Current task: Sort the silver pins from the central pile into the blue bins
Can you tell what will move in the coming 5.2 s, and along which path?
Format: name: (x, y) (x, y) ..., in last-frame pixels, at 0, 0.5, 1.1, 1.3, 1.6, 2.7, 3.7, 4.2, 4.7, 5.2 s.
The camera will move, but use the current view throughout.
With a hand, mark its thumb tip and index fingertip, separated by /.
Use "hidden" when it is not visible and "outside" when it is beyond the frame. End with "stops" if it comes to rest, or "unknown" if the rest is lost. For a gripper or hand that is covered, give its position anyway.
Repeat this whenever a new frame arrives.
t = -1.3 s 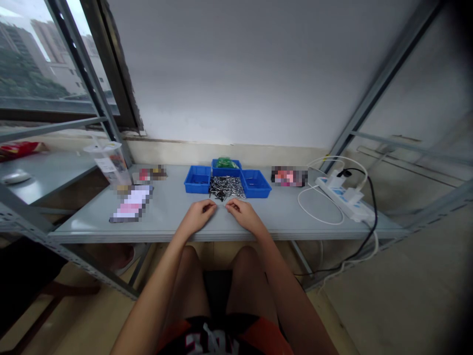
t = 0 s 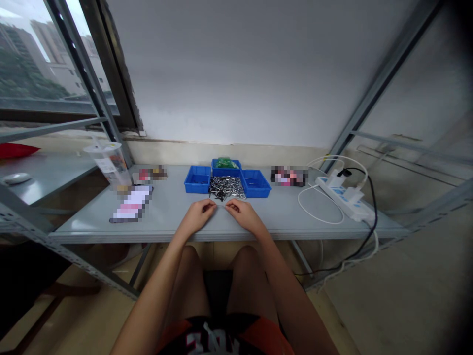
silver pin: (222, 206) (222, 206) (222, 206) (222, 206) (228, 200) hidden (224, 201) (223, 200) (225, 198) (222, 196)
left hand: (216, 207)/(217, 211) (216, 207)/(216, 213) (216, 207)/(217, 213) (215, 206)/(216, 213) (215, 203)/(215, 211) (225, 205)/(220, 206) (220, 200)/(222, 204) (218, 197)/(222, 197) stops
right hand: (226, 208)/(225, 209) (227, 206)/(226, 210) (228, 206)/(226, 209) (227, 207)/(225, 209) (233, 200)/(231, 202) (242, 201)/(239, 203) (229, 200)/(225, 203) (227, 202)/(223, 204) (228, 199)/(225, 201) (223, 200)/(222, 202)

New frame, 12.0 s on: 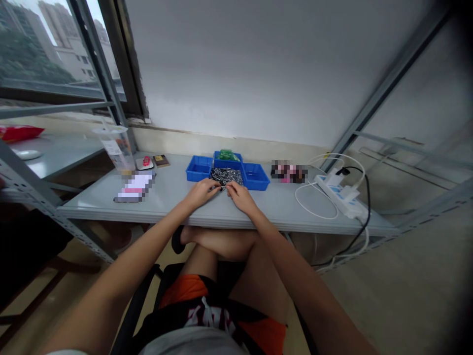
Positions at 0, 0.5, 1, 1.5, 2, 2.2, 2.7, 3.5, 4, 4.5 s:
silver pin: (225, 186) (228, 186) (225, 186) (225, 188) (234, 182) hidden hidden hidden hidden hidden
silver pin: hidden hidden hidden hidden hidden hidden (234, 189) (225, 188) stops
right hand: (227, 188)/(224, 189) (231, 184)/(229, 188) (230, 186)/(229, 188) (230, 190)/(227, 190) (236, 185)/(234, 180) (234, 190)/(231, 188) (237, 191)/(232, 190) (228, 190)/(227, 187) (227, 192)/(224, 190) (227, 192)/(222, 193)

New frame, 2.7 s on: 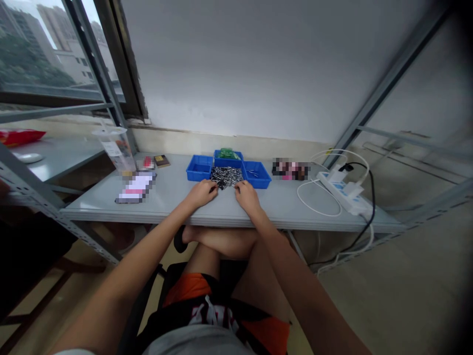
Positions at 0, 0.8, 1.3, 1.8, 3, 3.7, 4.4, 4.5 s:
silver pin: (236, 187) (226, 187) (225, 187) (225, 190) (224, 190) (225, 188) (224, 191) (223, 190)
right hand: (238, 189)/(233, 188) (229, 189)/(228, 185) (229, 190)/(226, 189) (228, 191)/(224, 191) (224, 194)/(222, 195) (227, 191)/(224, 188) (226, 193)/(224, 195) (226, 192)/(225, 195)

